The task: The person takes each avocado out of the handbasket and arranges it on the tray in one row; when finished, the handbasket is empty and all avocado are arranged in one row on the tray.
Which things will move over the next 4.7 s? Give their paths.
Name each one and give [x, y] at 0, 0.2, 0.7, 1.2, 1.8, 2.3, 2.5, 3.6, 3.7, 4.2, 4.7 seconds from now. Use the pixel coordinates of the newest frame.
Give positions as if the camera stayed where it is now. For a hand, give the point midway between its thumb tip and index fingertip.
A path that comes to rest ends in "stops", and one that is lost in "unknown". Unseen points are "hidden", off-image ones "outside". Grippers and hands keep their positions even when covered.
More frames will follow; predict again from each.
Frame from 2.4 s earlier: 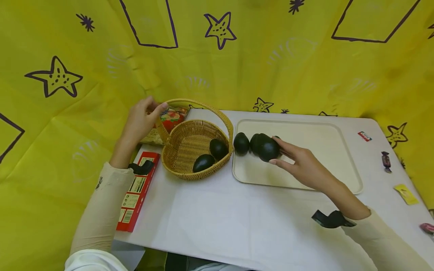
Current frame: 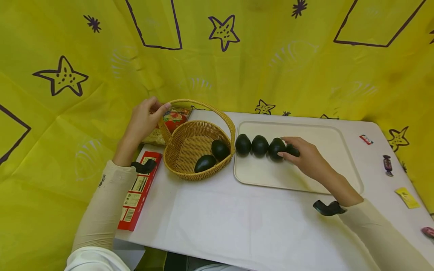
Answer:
dark green avocado: [220, 150] [220, 150] [220, 150] hidden hidden hidden hidden hidden hidden [203, 142] [220, 156]
right hand: [284, 147] [263, 153] [215, 161] [209, 156] [214, 151] [213, 149] [214, 149] [214, 149] [213, 147] [205, 144] [222, 156]

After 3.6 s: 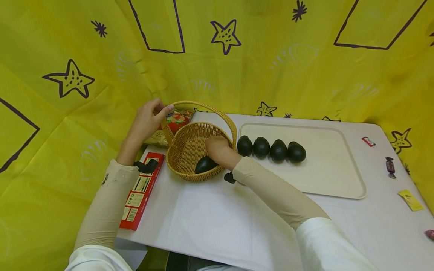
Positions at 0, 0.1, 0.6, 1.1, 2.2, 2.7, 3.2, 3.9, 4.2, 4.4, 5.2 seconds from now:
dark green avocado: hidden hidden [205, 143] [221, 156] [319, 150] [315, 152] stops
right hand: [215, 150] [215, 149] [207, 145] [224, 157] [324, 150] [320, 153] [321, 153] [290, 156] [257, 163] [235, 165] [207, 163]

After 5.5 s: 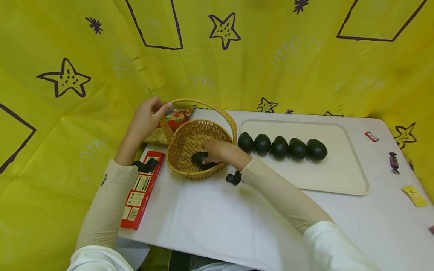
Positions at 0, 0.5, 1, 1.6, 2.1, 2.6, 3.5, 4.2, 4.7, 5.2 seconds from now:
dark green avocado: [201, 159] [201, 159] [202, 158] [202, 158] [204, 157] [199, 144] [267, 154] [345, 145] [339, 150] [336, 149]
right hand: [205, 156] [204, 160] [206, 161] [205, 161] [206, 158] [202, 143] [276, 157] [353, 145] [346, 149] [342, 149]

